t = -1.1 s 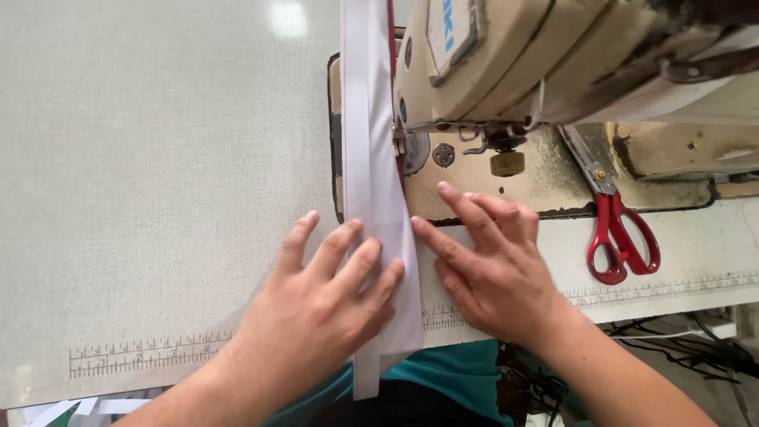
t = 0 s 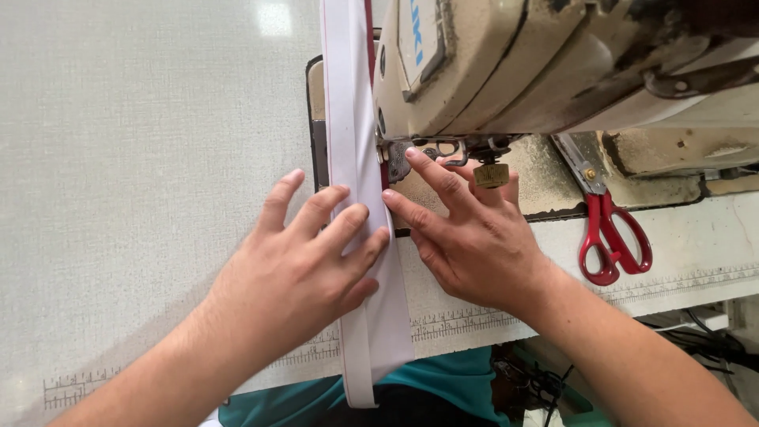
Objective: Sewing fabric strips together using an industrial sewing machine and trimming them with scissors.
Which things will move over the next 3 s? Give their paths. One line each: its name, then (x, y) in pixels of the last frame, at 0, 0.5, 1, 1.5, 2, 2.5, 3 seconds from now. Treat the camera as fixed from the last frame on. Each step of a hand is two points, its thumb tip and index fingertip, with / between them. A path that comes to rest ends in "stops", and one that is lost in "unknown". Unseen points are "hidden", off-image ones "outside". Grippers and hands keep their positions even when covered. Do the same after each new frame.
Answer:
white fabric strip with maroon edge: (359, 196) (362, 206) (357, 191) (362, 209) (359, 205) (358, 195) (364, 210)
left hand: (375, 282)/(383, 237) (383, 309)/(389, 275) (376, 278)/(383, 231) (382, 310)/(387, 275) (371, 315)/(379, 272) (364, 283)/(380, 249) (378, 312)/(381, 277)
right hand: (413, 230)/(388, 199) (423, 267)/(392, 236) (414, 226)/(385, 199) (417, 273)/(387, 239) (414, 269)/(384, 242) (417, 224)/(390, 196) (426, 269)/(396, 241)

